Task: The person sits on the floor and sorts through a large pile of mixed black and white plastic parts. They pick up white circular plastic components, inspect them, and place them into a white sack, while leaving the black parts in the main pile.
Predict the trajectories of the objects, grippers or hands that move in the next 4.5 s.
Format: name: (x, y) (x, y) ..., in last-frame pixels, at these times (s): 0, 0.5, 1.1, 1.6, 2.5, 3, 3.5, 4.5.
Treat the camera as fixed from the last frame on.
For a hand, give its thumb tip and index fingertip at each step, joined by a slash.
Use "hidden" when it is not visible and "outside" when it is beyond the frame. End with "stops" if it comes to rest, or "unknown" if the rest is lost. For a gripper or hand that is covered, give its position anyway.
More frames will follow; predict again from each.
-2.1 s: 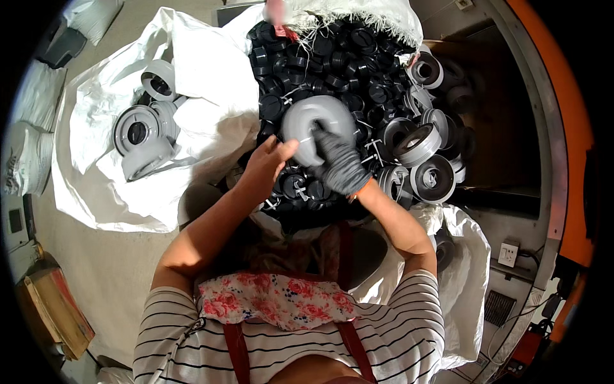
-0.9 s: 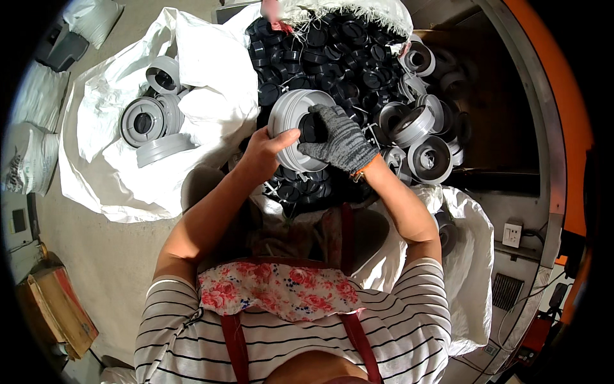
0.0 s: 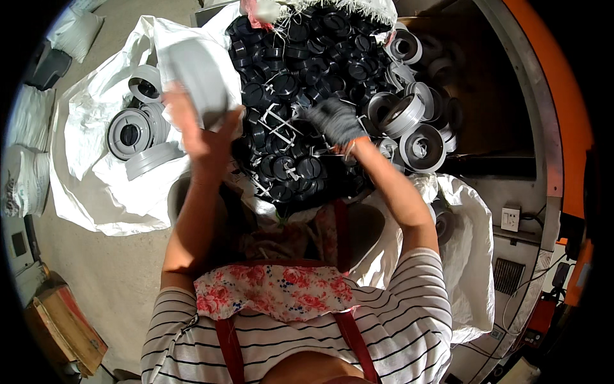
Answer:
grey plastic ring lid: (199, 81) (154, 122) stops
grey plastic ring lid: (403, 115) (328, 119) (253, 108) (286, 138) (288, 143) (284, 151) (283, 143) (284, 151)
grey plastic ring lid: (382, 111) (375, 119) (339, 135) stops
black plastic cap: (221, 128) (146, 127) stops
left hand: (242, 110)/(189, 86) (293, 135)/(291, 125) (273, 123)/(270, 117) (278, 146)/(290, 135) (293, 169)/(287, 147) (277, 154)/(283, 146) (285, 162)/(284, 145) (279, 161)/(284, 148)
right hand: (310, 115)/(316, 111) (322, 145)/(329, 140) (297, 90)/(312, 64) (306, 156)/(286, 122) (297, 129)/(298, 152) (288, 164)/(299, 127) (289, 156)/(306, 142) (285, 162)/(291, 142)

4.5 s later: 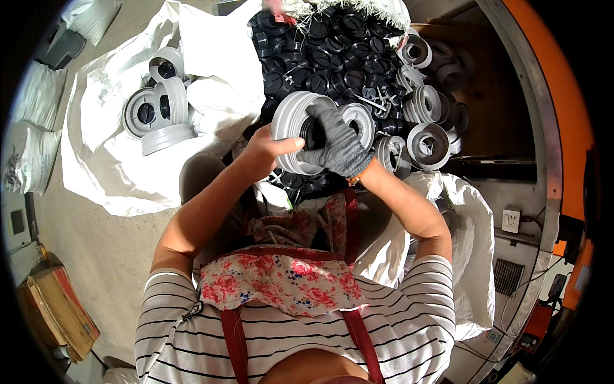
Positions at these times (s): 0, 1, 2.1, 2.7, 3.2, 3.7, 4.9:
grey plastic ring lid: (304, 132) (159, 106) stops
grey plastic ring lid: (353, 126) (329, 141) (311, 134) (189, 60) (164, 63) stops
grey plastic ring lid: (390, 154) (390, 154) (390, 154) (359, 140) (326, 127) (288, 103) (303, 129)
black plastic cap: (313, 132) (151, 110) stops
black plastic cap: hidden hidden (322, 133) (182, 65) (168, 55) stops
left hand: (300, 141)/(304, 131) (305, 164)/(329, 141) (307, 143)/(310, 130) (244, 87)/(185, 51) (317, 123)/(317, 126) (293, 109)/(287, 104) (311, 151)/(305, 133)
right hand: (304, 144)/(310, 126) (334, 130)/(340, 114) (316, 139)/(315, 126) (369, 143)/(384, 143) (317, 164)/(330, 125) (321, 92)/(330, 86) (316, 137)/(320, 133)

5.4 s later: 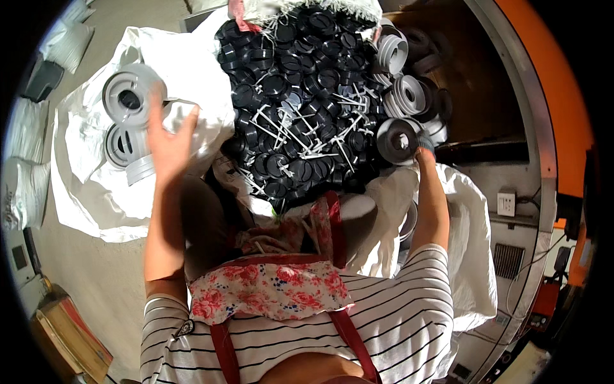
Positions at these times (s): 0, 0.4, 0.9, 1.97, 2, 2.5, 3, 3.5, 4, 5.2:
grey plastic ring lid: (133, 94) (106, 102) stops
grey plastic ring lid: (398, 140) (328, 144) (284, 122) (275, 141) (276, 140) (276, 148) (216, 93) (136, 86) stops
grey plastic ring lid: hidden (303, 130) hidden hidden hidden (276, 144) (276, 144) (280, 133) (282, 125) (274, 139)
black plastic cap: (129, 99) (101, 107) stops
left hand: (200, 109)/(157, 86) (293, 149)/(287, 129) (250, 135)/(260, 142) (264, 152)/(271, 142) (268, 154)/(272, 141) (269, 166)/(271, 150) (225, 140)/(191, 99) (281, 167)/(275, 123) (291, 147)/(284, 131) (267, 159)/(270, 138)
right hand: (412, 146)/(417, 138) (352, 132)/(351, 126) (312, 106)/(311, 97) (277, 163)/(278, 125) (276, 160)/(281, 124) (277, 169)/(265, 134) (290, 128)/(299, 112) (309, 129)/(315, 124) (328, 109)/(327, 100) (269, 152)/(278, 126)

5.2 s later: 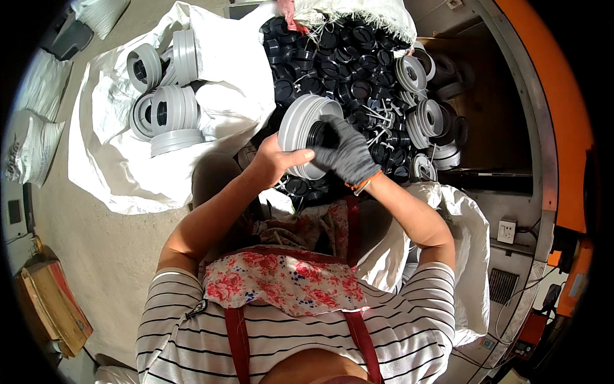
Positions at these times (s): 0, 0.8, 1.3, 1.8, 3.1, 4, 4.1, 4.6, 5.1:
grey plastic ring lid: (311, 136) (278, 119) (196, 112) (193, 116) hidden hidden hidden hidden hidden
black plastic cap: (322, 135) (301, 128) (200, 113) (194, 117) hidden hidden hidden hidden hidden
large white woven sack: (168, 112) (168, 112) (157, 113) (167, 113) (148, 88) (142, 109) (146, 106) (168, 70) (156, 80)
left hand: (309, 151)/(312, 133) (275, 156)/(269, 136) (157, 91)/(128, 70) (96, 117)/(94, 124) unknown
right hand: (311, 146)/(320, 125) (268, 142)/(276, 103) (239, 85)/(274, 58) (244, 76)/(254, 70) (198, 115)/(197, 94) (219, 120)/(226, 130) (221, 116)/(225, 124) (317, 104)/(328, 98) (446, 141)/(458, 148)

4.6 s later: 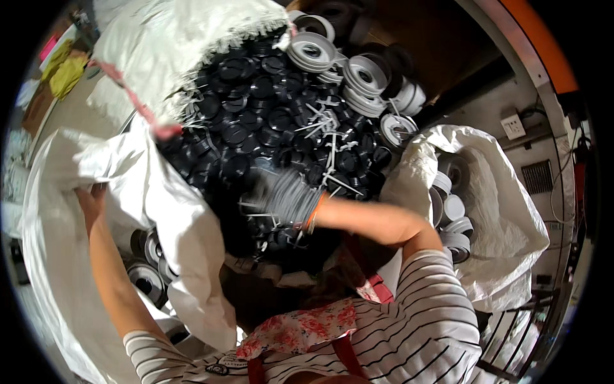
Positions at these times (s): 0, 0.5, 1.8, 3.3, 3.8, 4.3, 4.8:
large white woven sack: (125, 240) (125, 258) (131, 274) stops
grey plastic ring lid: hidden hidden (291, 183) (259, 172) stops
grey plastic ring lid: hidden hidden (305, 232) (284, 216) stops
grey plastic ring lid: (366, 75) (366, 75) (313, 90) (338, 208) stops
grey plastic ring lid: (365, 99) (365, 99) (367, 99) (373, 145) stops
grey plastic ring lid: (312, 52) (312, 52) (312, 52) (324, 117) (304, 140) stops
grey plastic ring lid: hidden (340, 66) (340, 66) (357, 108) (360, 112) stops
stack of grey ring lids: hidden hidden (355, 9) (336, 18) (342, 42) (316, 115) (314, 116)
left hand: (77, 178)/(86, 170) (116, 209)/(112, 209) (257, 202)/(239, 190) (267, 222)/(253, 212) (267, 225)/(255, 215) (261, 220)/(250, 210) (260, 233)/(249, 224)
right hand: (252, 199)/(258, 176) (401, 86)/(416, 81) (358, 102)/(349, 89) (322, 30)/(320, 15) (339, 59)/(337, 55) (341, 82)/(328, 73) (343, 42)/(347, 32)

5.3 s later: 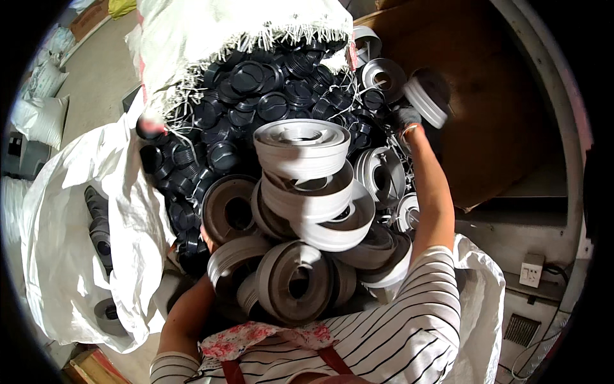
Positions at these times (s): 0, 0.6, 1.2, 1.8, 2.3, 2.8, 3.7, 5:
large white woven sack: (96, 235) (96, 235) (100, 248) (103, 212) (85, 243) stops
grey plastic ring lid: (233, 209) (233, 209) (233, 209) (233, 209) (233, 209) (216, 217) (191, 336) (182, 325)
black plastic cap: hidden hidden hidden hidden hidden (296, 295) (201, 326) hidden
left hand: (222, 247)/(216, 234) (155, 264)/(153, 249) (18, 234)/(25, 224) (24, 158)/(31, 167) (115, 227)/(103, 209) (213, 243)/(219, 221) (180, 340)/(185, 329) (200, 344)/(174, 327)
right hand: (390, 116)/(392, 111) (219, 249)/(195, 233) (177, 274)/(161, 252) (208, 162)/(218, 127) (213, 169)/(235, 133) (298, 293)/(298, 264) (204, 339)/(190, 319) (199, 304)/(181, 290)

